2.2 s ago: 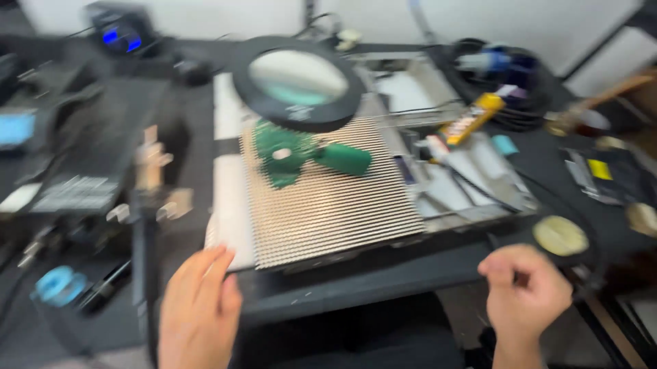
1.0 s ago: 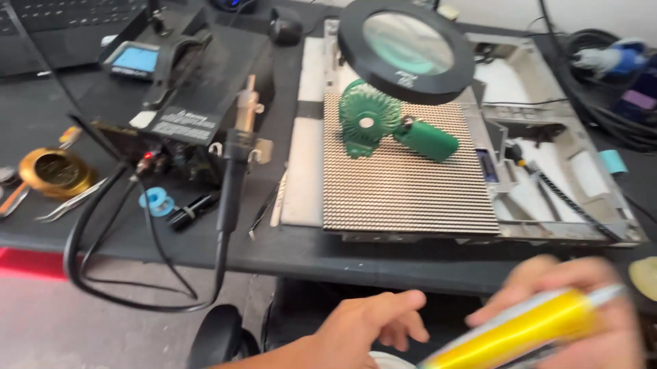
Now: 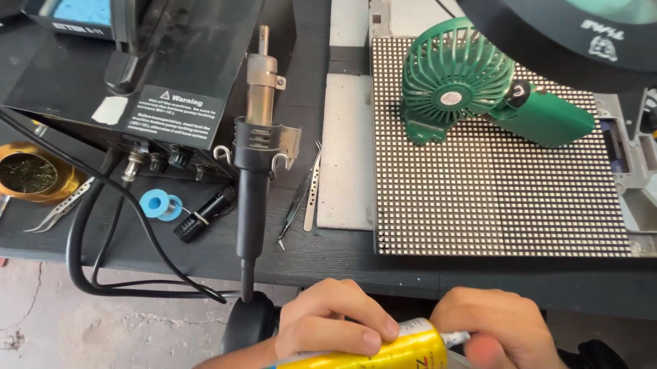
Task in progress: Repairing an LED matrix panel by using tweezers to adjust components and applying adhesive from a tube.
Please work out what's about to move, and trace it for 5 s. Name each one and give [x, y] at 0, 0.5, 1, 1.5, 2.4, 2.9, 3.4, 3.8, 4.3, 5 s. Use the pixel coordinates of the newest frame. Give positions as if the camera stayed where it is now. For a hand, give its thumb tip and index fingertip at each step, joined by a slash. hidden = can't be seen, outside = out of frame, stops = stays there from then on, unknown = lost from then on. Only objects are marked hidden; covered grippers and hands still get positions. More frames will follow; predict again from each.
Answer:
yellow adhesive tube: [370, 354] [329, 311] [339, 270] [306, 252] [293, 237] stops
small white tube cap: [456, 338] [423, 309] hidden hidden hidden hidden hidden hidden hidden hidden
left hand: [359, 361]/[375, 340] [337, 293]/[349, 290] [314, 250]/[324, 262] [277, 264]/[284, 252] [274, 265]/[278, 247] [275, 258]/[289, 238] stops
right hand: [481, 354]/[426, 332] [426, 322]/[411, 314] [405, 302]/[395, 297] [419, 300]/[427, 268] [399, 308]/[395, 301] [398, 304]/[395, 297] [385, 295]/[376, 276] [402, 309]/[393, 301] [395, 301]/[387, 294] [381, 294]/[375, 285]

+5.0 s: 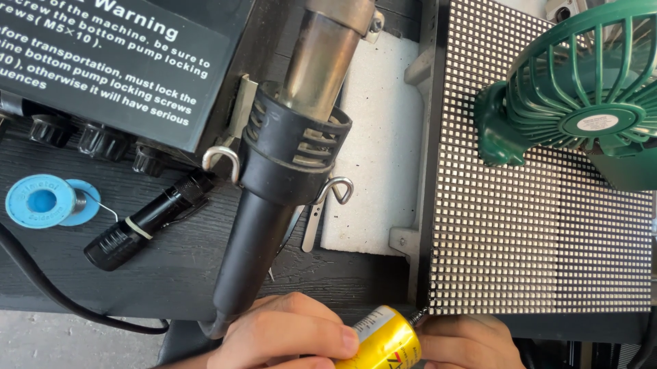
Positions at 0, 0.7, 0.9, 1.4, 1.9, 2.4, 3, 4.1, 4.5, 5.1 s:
yellow adhesive tube: [375, 348] [375, 347] [374, 347] [374, 349] [378, 353] [377, 368] outside outside outside outside
left hand: [328, 363]/[349, 333] [326, 363]/[348, 331] [327, 364]/[347, 331] [327, 367]/[348, 334] [336, 365]/[352, 345] outside outside outside outside outside
right hand: [426, 360]/[411, 342] [424, 358]/[414, 342] [424, 359]/[412, 342] [421, 359]/[413, 340] [433, 358]/[414, 345] [468, 358]/[419, 346] outside outside outside outside

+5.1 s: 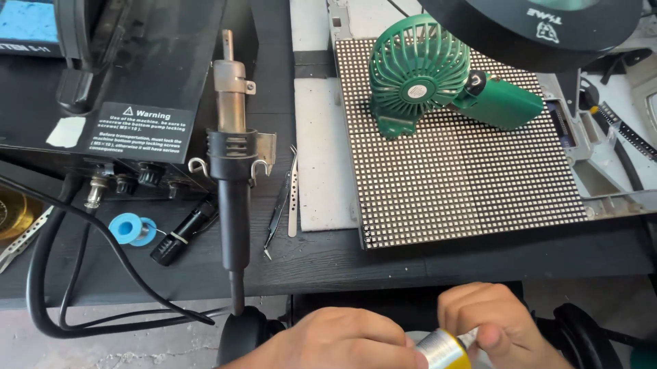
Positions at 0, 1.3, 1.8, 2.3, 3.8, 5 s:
yellow adhesive tube: [436, 355] [507, 335] [490, 322] [486, 320] [478, 320] [482, 327]
small white tube cap: [468, 338] [604, 302] [578, 293] [572, 293] [563, 296] [565, 299]
left hand: outside/[419, 360] [361, 298]/[352, 269] [363, 293]/[356, 261] [362, 291]/[354, 258] [376, 312]/[350, 247] [345, 289]/[336, 302]
right hand: [487, 331]/[475, 356] [541, 362]/[483, 312] [515, 344]/[468, 300] [509, 341]/[467, 299] [499, 342]/[461, 298] [501, 345]/[463, 300]

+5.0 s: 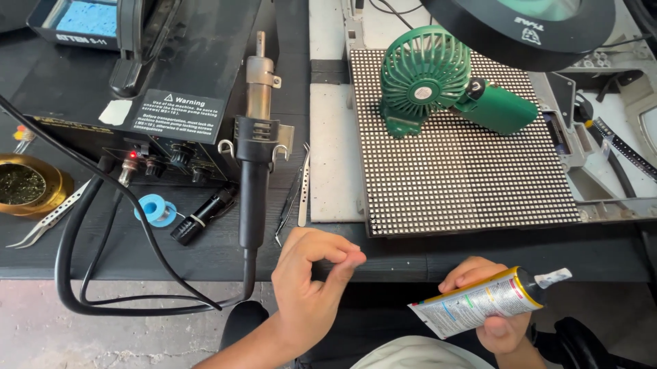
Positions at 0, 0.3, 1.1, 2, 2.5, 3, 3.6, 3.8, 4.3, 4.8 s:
yellow adhesive tube: [477, 304] [480, 305] [465, 324] [469, 315] [324, 298] [306, 280] [306, 279] [306, 279] [310, 277] [313, 284]
small white tube cap: [553, 277] [556, 279] [533, 303] [537, 318] [417, 304] [304, 290] [303, 289] [303, 289] [308, 287] [313, 294]
left hand: [353, 254]/[344, 265] [350, 284]/[353, 281] [395, 297]/[399, 282] [406, 305]/[412, 299] [338, 299]/[331, 268] [309, 274]/[304, 249] [309, 274]/[307, 247] [319, 286]/[308, 247] [312, 270]/[306, 248] [317, 273]/[312, 250]
right hand: [494, 318]/[460, 282] [498, 322]/[460, 284] [479, 348]/[440, 305] [465, 306]/[444, 303] [418, 309]/[423, 271] [381, 280]/[411, 256] [400, 257]/[412, 248] [405, 282]/[415, 257] [380, 290]/[391, 267] [399, 286]/[405, 268]

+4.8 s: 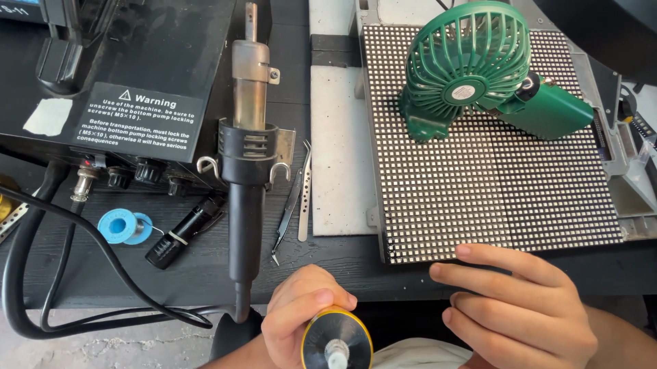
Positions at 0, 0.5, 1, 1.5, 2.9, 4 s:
yellow adhesive tube: [337, 341] [341, 342] [343, 343] [346, 344] [373, 357] outside
small white tube cap: [337, 356] [343, 358] [345, 358] [349, 358] outside outside
left hand: [340, 326]/[333, 294] [344, 330]/[328, 296] [345, 329]/[328, 298] [347, 325]/[328, 300] [374, 353]/[353, 313] outside
right hand: outside/[453, 323] outside/[422, 311] [437, 362]/[449, 329] [460, 351]/[462, 351] [471, 362]/[444, 345] outside

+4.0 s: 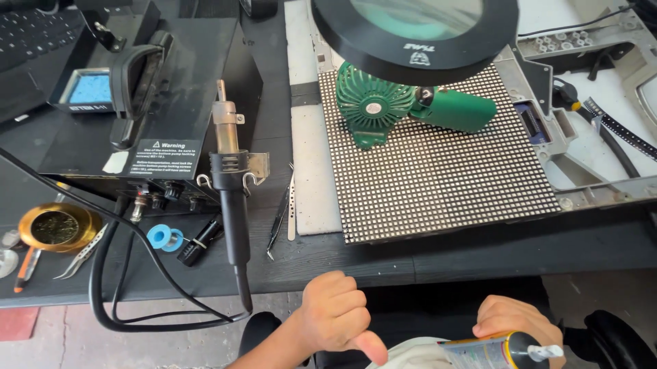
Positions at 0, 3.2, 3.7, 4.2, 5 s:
silver perforated tweezers: [292, 206] [297, 191] [295, 187] [294, 200] [419, 352]
left hand: [382, 362]/[343, 327] [292, 268]/[290, 239] [298, 271]/[286, 233] [289, 260]/[280, 241] [450, 341]/[443, 326]

